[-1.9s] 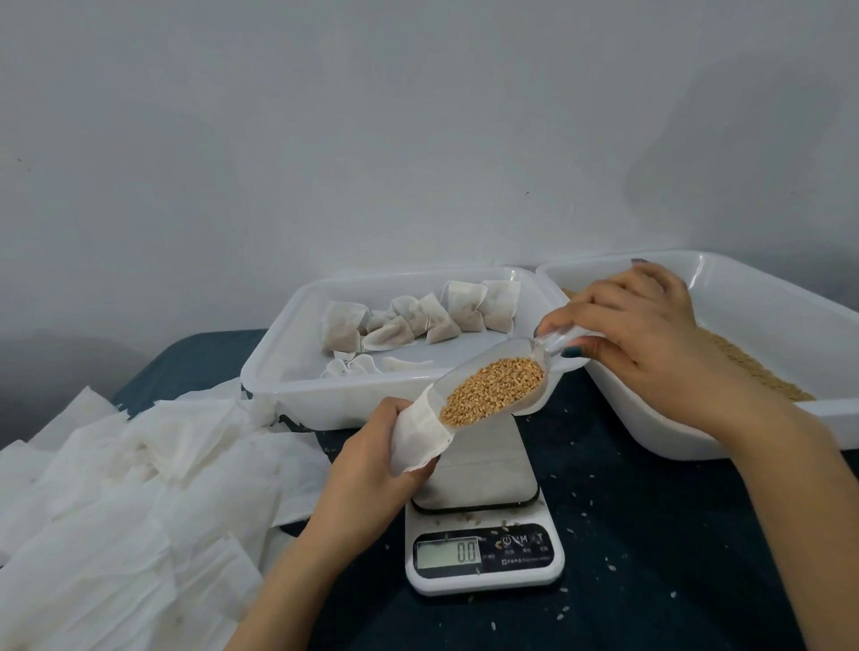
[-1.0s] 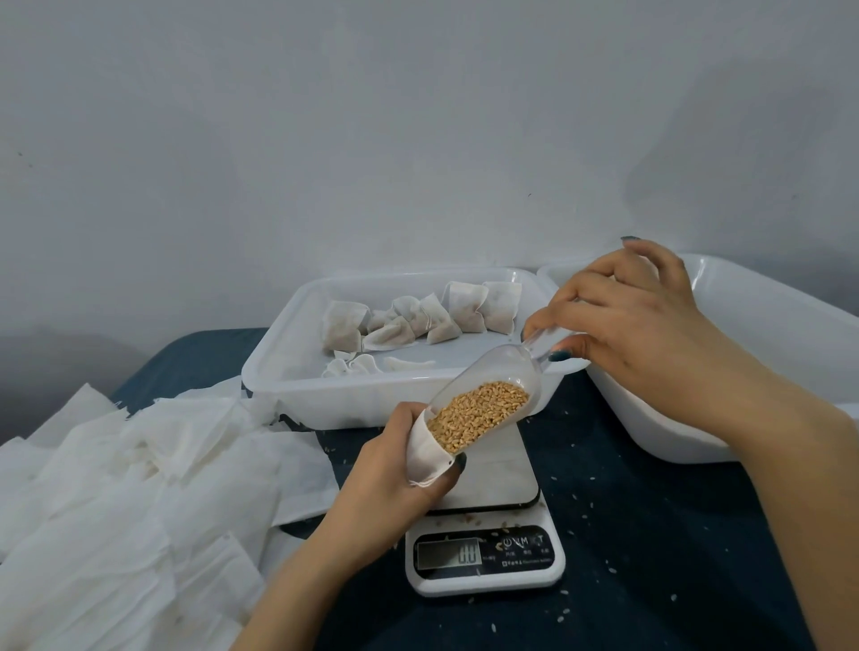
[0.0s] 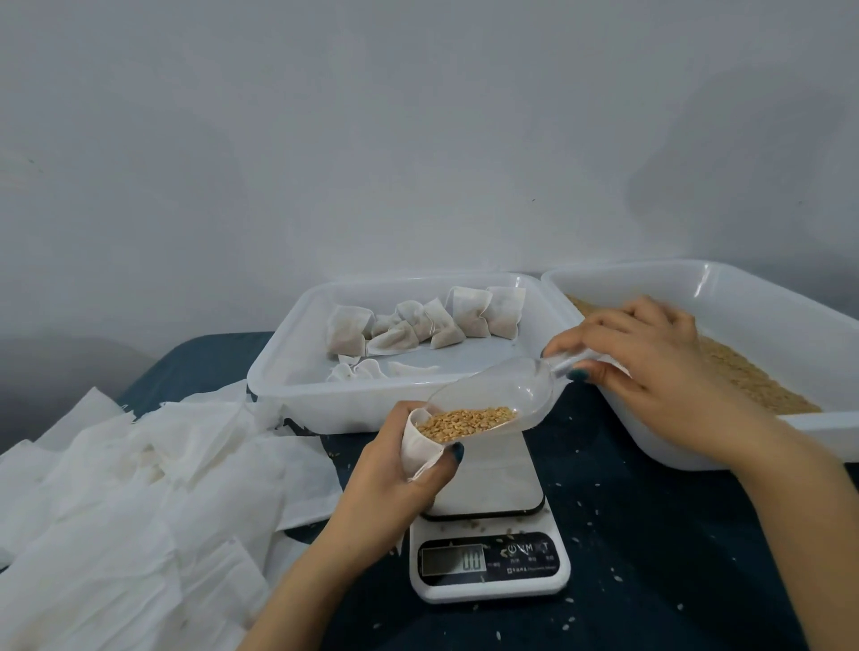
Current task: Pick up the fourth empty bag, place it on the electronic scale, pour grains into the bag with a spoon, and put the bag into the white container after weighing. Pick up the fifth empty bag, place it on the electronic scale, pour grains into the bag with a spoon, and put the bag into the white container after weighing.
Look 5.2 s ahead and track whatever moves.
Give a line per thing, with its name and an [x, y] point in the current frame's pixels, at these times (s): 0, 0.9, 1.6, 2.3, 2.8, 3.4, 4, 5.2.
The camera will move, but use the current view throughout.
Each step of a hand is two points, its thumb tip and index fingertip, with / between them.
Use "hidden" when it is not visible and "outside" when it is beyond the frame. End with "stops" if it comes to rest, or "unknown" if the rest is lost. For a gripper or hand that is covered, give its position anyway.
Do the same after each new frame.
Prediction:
clear plastic scoop: [505, 397] [633, 353] [645, 360] stops
small white drawstring bag: [420, 451] [386, 449] [445, 432] [465, 454] [466, 455] [469, 448] [455, 353] [402, 372]
left hand: [461, 448]/[449, 422] [385, 401]/[408, 420] [441, 381]/[466, 379] [433, 412]/[441, 398] [429, 409]/[439, 397] [450, 409]/[455, 418] [446, 328]/[463, 345] [315, 461]/[326, 424]
right hand: [571, 359]/[545, 354] [678, 365]/[689, 399] [524, 374]/[509, 364] [519, 422]/[510, 425] [522, 421]/[514, 427] [523, 418]/[516, 425] [528, 413]/[520, 419] [525, 418]/[514, 423]

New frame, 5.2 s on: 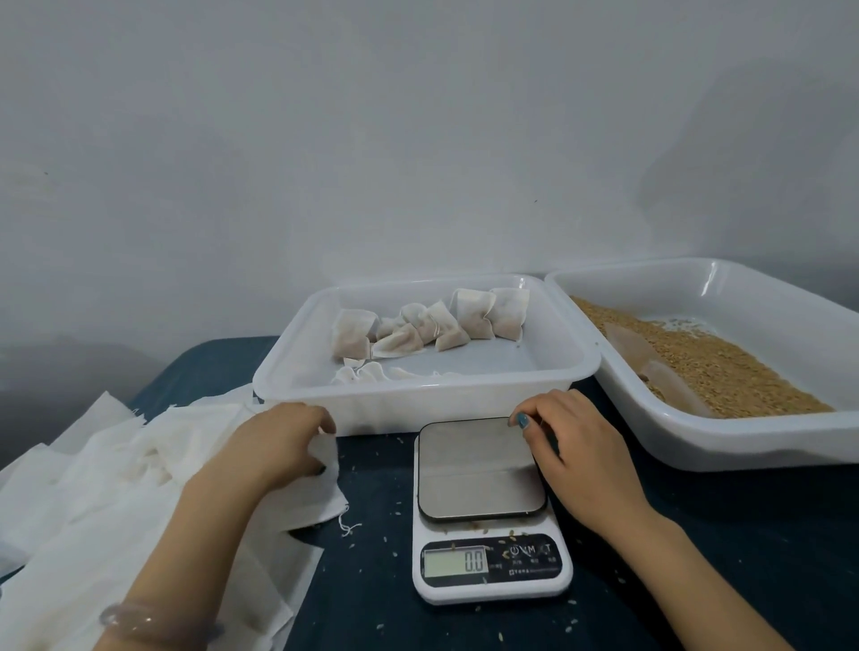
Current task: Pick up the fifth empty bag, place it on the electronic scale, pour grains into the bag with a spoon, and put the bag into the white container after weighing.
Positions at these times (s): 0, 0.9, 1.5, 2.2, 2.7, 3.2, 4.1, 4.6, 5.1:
clear plastic scoop: [643, 360] [643, 360] [643, 360] [643, 360] [643, 360] [643, 360] [643, 360] [640, 356] [684, 341]
small white drawstring bag: [309, 486] [451, 430] [449, 433] [443, 442] [458, 443] [456, 446] [442, 446] [443, 447] [448, 452]
left hand: [319, 463]/[330, 426] [419, 413]/[425, 405] [417, 414]/[423, 406] [422, 414]/[427, 408] [488, 467]/[473, 406] [469, 468]/[452, 442] stops
right hand: [526, 419]/[516, 424] [502, 420]/[498, 416] [496, 438]/[482, 427] [464, 474]/[469, 449] [494, 432]/[481, 414] [492, 440]/[481, 427] [622, 356]/[613, 328] [662, 372]/[693, 397] [734, 368]/[724, 361]

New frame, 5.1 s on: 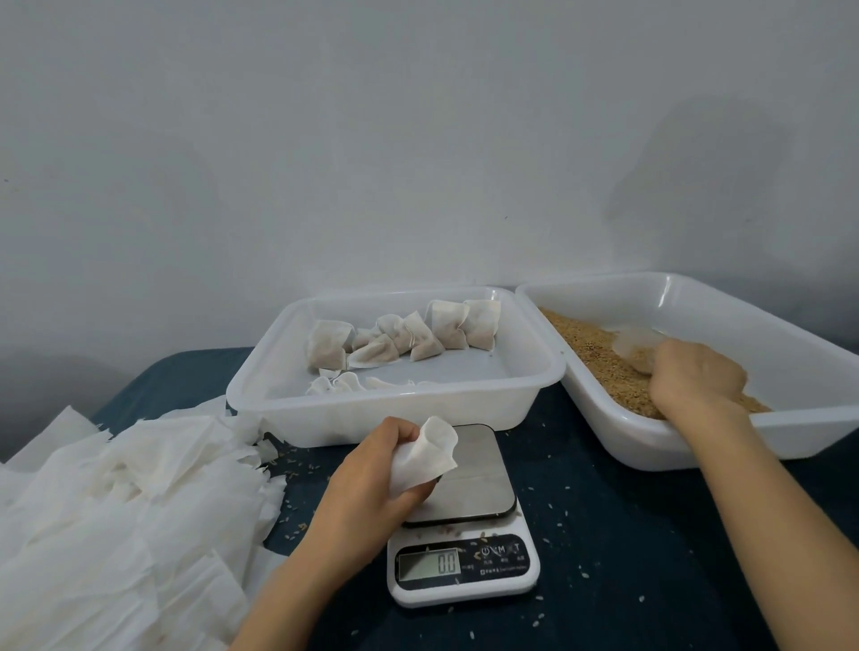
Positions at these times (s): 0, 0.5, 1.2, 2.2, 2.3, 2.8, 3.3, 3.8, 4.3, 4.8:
clear plastic scoop: [640, 349] [612, 357] [596, 314] [480, 393] [477, 397] [471, 400] [468, 393] [466, 385] [493, 355] [605, 357]
small white drawstring bag: [421, 458] [421, 459] [411, 447] [404, 446] [406, 450] [415, 466] [416, 464] [410, 462] [388, 440] [363, 448]
left hand: [437, 474]/[423, 447] [437, 477]/[425, 447] [431, 459]/[419, 443] [420, 461]/[407, 438] [425, 464]/[412, 437] [448, 477]/[427, 449] [449, 469]/[433, 440] [443, 463]/[430, 439] [415, 431]/[418, 448] [366, 412]/[393, 419]
right hand: [684, 374]/[675, 368] [644, 365]/[639, 361] [621, 331]/[635, 338] [535, 372]/[514, 350] [538, 376]/[512, 348] [532, 366]/[502, 343] [527, 353]/[501, 329] [534, 342]/[510, 316] [562, 366]/[541, 343] [639, 373]/[646, 385]

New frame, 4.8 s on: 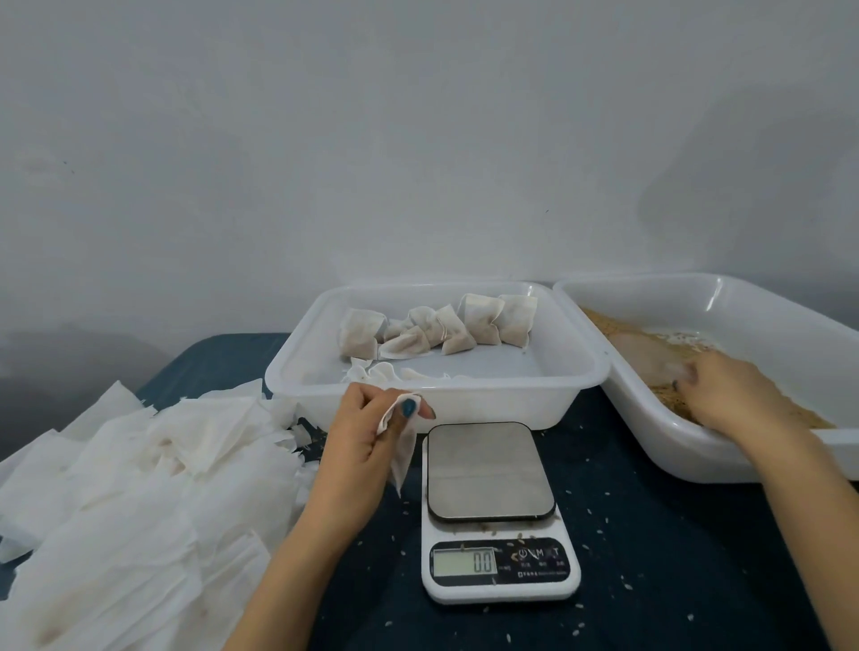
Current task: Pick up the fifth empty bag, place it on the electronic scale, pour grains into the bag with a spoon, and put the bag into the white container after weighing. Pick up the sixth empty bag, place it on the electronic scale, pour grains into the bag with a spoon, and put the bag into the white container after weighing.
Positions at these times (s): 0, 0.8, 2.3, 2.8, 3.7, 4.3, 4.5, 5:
small white drawstring bag: [401, 440] [485, 451] [500, 447] [500, 347] [490, 374] stops
left hand: [407, 404]/[433, 413] [455, 413]/[474, 407] [497, 408]/[484, 415] [477, 340]/[511, 318] [408, 426]/[396, 460] [296, 458]/[305, 452] [296, 455]/[311, 454] [309, 433]/[326, 424]
right hand: [691, 379]/[696, 392] [534, 419]/[551, 450] [546, 423]/[562, 456] [544, 423]/[566, 458] [545, 425]/[568, 459] [541, 427]/[560, 459] stops

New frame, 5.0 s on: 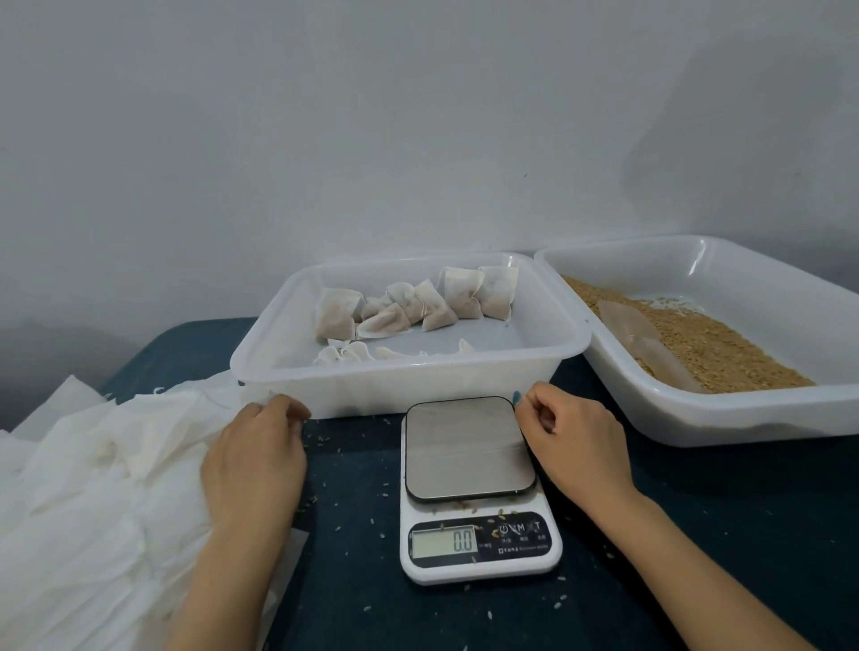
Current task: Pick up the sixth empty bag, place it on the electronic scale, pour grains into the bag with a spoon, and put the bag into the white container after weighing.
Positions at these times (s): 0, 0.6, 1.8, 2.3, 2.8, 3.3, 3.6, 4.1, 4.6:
small white drawstring bag: hidden [330, 427] [415, 438] [438, 429] [419, 417] [421, 419] [424, 423] [435, 413] [445, 426]
left hand: [280, 419]/[299, 409] [335, 421]/[334, 428] [392, 395]/[398, 403] [458, 435]/[439, 414] [438, 418]/[435, 407] [440, 419]/[433, 408] [446, 424]/[439, 412] [402, 398]/[418, 400] [405, 393]/[414, 396]
right hand: [522, 400]/[538, 429] [522, 400]/[536, 428] [438, 454]/[431, 442] [466, 418]/[475, 436] [476, 424]/[463, 409] [477, 427]/[478, 410] [473, 429]/[478, 418] [460, 458]/[458, 398] [490, 415]/[486, 417]

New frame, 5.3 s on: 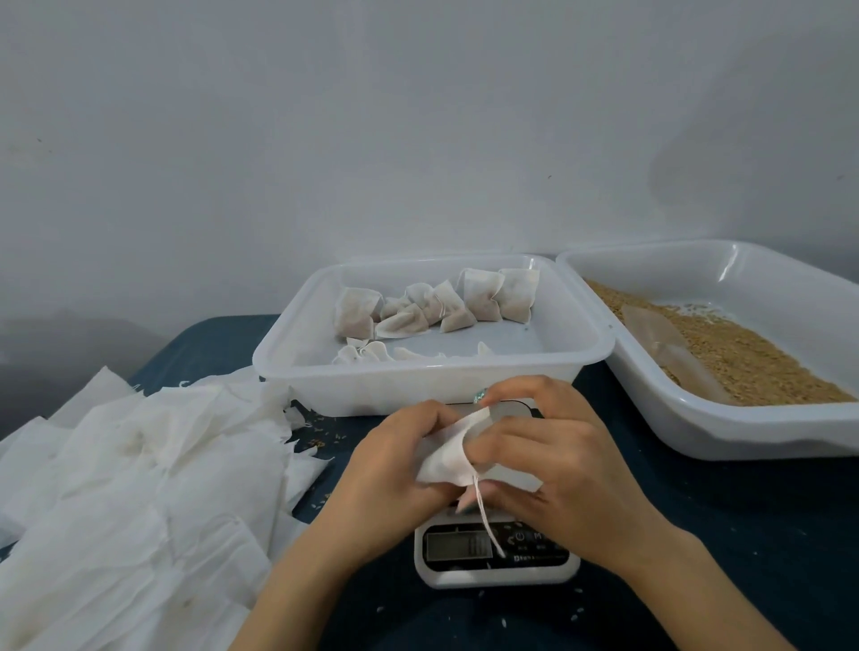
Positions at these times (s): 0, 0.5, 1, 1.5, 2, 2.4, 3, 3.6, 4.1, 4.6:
clear plastic scoop: [666, 345] [666, 345] [658, 336] [657, 332] [654, 329] [659, 321] [628, 278] [518, 366] [501, 385] [489, 399]
small white drawstring bag: [450, 452] [445, 451] [440, 439] [449, 444] [449, 448] [436, 435] [422, 422] [419, 420] [423, 435] [428, 449]
left hand: [477, 479]/[471, 439] [474, 480]/[462, 456] [453, 453]/[436, 442] [458, 465]/[440, 443] [457, 467]/[441, 442] [445, 456]/[432, 434] [447, 433]/[429, 430] [435, 433]/[415, 419] [451, 453]/[427, 418] [465, 458]/[439, 418]
right hand: [457, 476]/[468, 459] [462, 467]/[452, 440] [681, 343]/[685, 334] [684, 332]/[721, 352] [679, 327]/[679, 337] [681, 330]/[716, 364] [700, 298]/[695, 289] [606, 345]/[575, 325] [586, 351]/[553, 327] [566, 358]/[540, 333]

